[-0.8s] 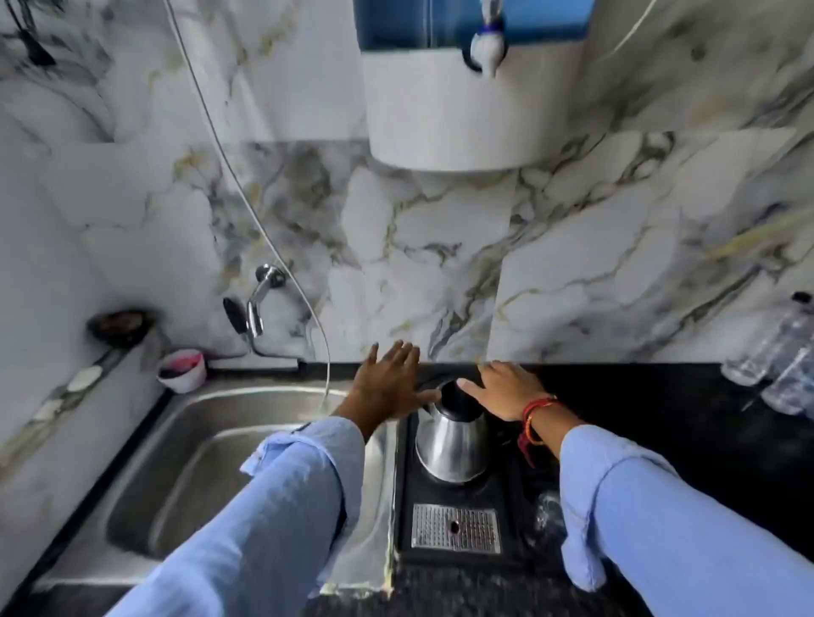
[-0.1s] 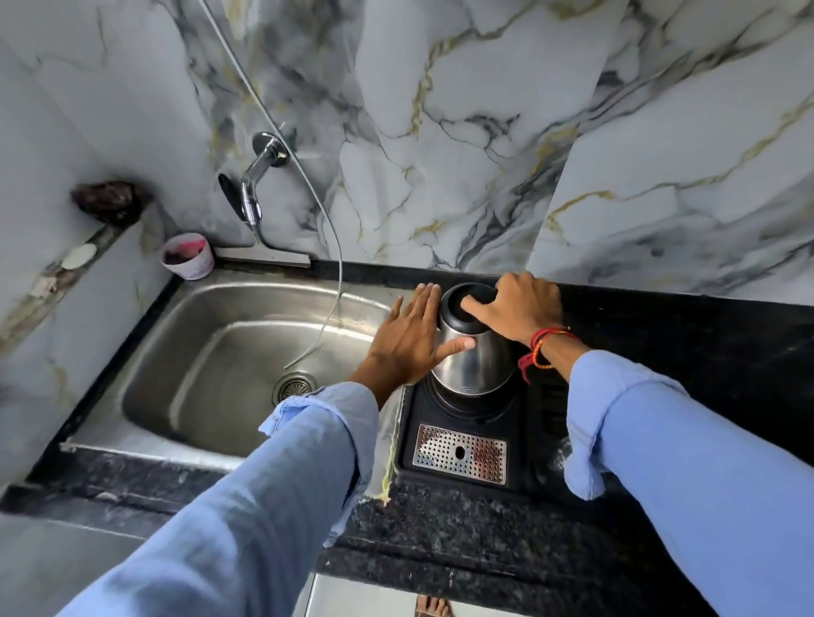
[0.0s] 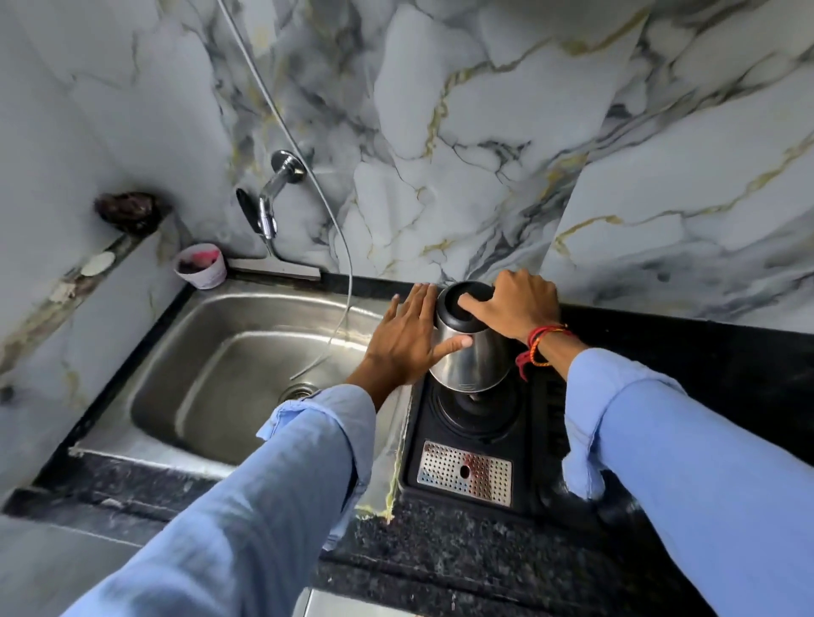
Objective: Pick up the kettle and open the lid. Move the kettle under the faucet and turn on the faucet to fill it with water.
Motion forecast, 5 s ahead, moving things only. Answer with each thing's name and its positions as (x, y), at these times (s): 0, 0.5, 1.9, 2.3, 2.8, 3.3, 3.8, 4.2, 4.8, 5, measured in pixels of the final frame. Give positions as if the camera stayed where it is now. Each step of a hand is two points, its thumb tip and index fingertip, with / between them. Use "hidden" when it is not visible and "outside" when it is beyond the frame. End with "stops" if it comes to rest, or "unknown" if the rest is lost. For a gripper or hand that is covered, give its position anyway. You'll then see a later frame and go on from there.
stainless steel kettle with black lid: (469, 343) (332, 302) (260, 271) (255, 270) (256, 272) (254, 274) stops
left hand: (467, 338)/(430, 286) (323, 296)/(298, 253) (259, 265)/(255, 232) (258, 265)/(253, 233) (256, 267)/(252, 234) (255, 268)/(252, 235) (256, 269)/(253, 236) (256, 270)/(253, 237) (256, 258)/(256, 235) (265, 222)/(272, 225)
right hand: (457, 301)/(498, 305) (367, 241)/(378, 252) (296, 209)/(306, 246) (288, 206)/(298, 244) (292, 211)/(297, 246) stops

